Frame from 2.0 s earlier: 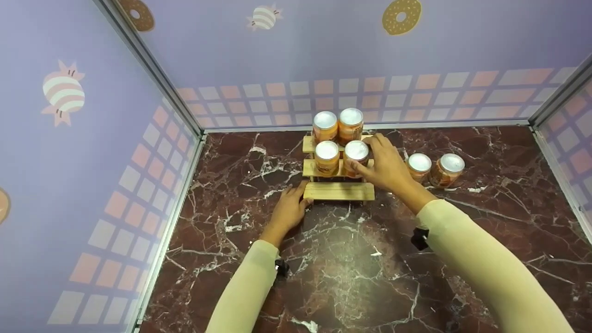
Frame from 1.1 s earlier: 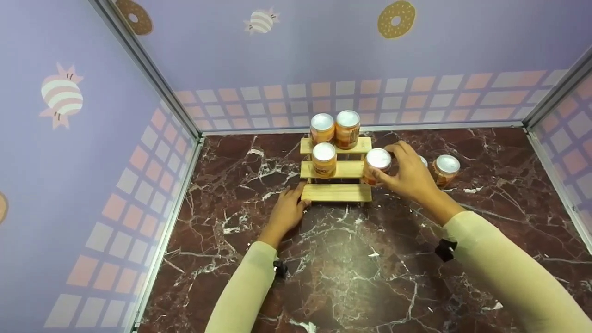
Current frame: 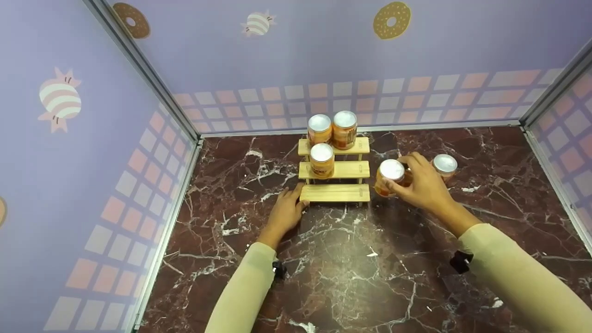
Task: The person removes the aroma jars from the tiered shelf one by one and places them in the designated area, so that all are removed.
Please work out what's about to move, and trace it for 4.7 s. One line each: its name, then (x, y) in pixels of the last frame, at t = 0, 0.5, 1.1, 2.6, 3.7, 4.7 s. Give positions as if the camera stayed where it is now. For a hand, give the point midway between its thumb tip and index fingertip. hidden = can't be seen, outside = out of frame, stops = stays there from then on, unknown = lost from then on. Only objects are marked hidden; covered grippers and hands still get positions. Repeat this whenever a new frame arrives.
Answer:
orange aroma jar with white lid: (389, 177) (396, 185) (405, 191) (414, 194) stops
right hand: (389, 170) (394, 177) (404, 182) (413, 186) (414, 187) (413, 175)

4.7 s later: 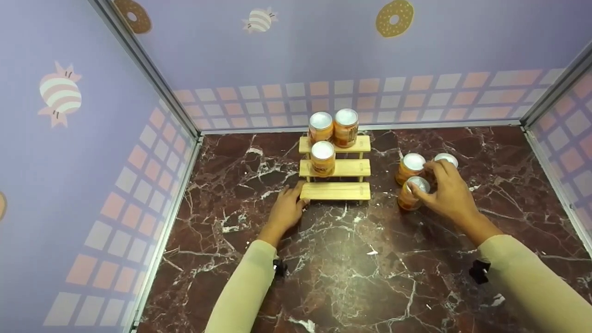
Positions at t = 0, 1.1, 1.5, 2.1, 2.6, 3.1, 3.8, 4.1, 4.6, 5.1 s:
orange aroma jar with white lid: (323, 158) (323, 158) (323, 158) (323, 158) (323, 158) (323, 158) (325, 160) (326, 163) (340, 166) (357, 167)
right hand: (414, 173) (357, 167) (344, 162) (328, 153) (323, 151) (320, 150) (321, 153) (324, 155) (336, 159) (354, 161)

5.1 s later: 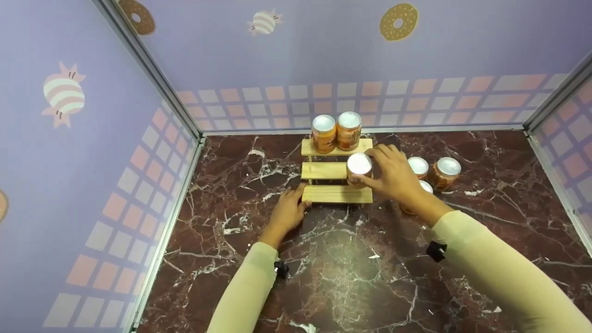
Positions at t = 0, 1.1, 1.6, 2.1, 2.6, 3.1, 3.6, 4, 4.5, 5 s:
orange aroma jar with white lid: (359, 170) (401, 171) (418, 172) (431, 172) (448, 174) (458, 177) (458, 183) (454, 190) (451, 196) (447, 196)
right hand: (357, 164) (401, 162) (419, 164) (434, 163) (450, 166) (460, 171) (460, 176) (456, 182) (452, 188) (448, 189)

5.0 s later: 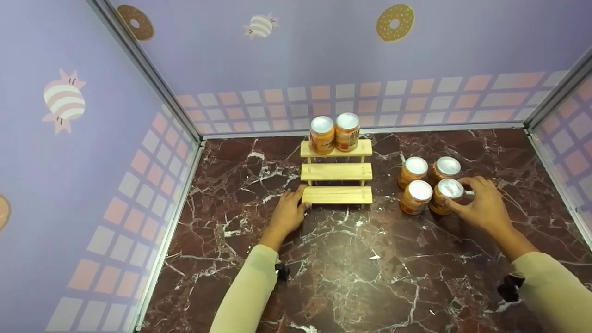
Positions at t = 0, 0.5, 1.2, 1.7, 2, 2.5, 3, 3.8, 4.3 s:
right hand: (448, 189) (449, 188) (449, 190) (452, 182) (451, 175) (435, 164) (413, 157) (380, 146) (371, 140)

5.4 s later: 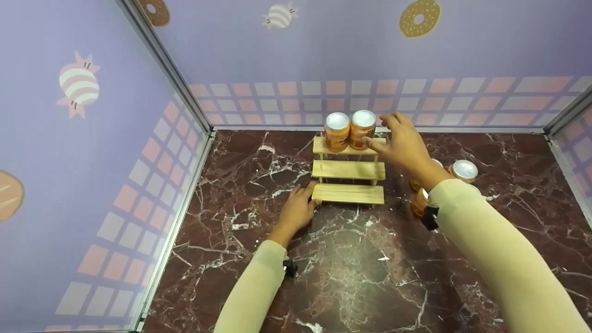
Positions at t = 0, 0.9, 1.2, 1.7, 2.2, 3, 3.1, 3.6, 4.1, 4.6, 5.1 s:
orange aroma jar with white lid: (363, 130) (362, 129) (362, 129) (363, 131) (364, 133) (380, 144) (382, 146) (396, 150) (404, 160) (407, 172) (408, 183)
right hand: (369, 127) (360, 121) (360, 121) (360, 122) (360, 125) (378, 136) (382, 137) (395, 142) (404, 151) (408, 164) (408, 176)

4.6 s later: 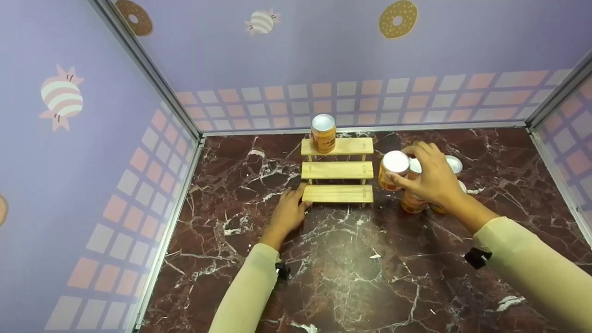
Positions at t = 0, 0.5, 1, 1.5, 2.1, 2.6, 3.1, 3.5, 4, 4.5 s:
orange aroma jar with white lid: (393, 170) (395, 180) (396, 190) (397, 200) (405, 208) (409, 213) (415, 217) stops
right hand: (393, 162) (394, 173) (395, 183) (397, 193) (405, 201) (409, 206) (415, 210) stops

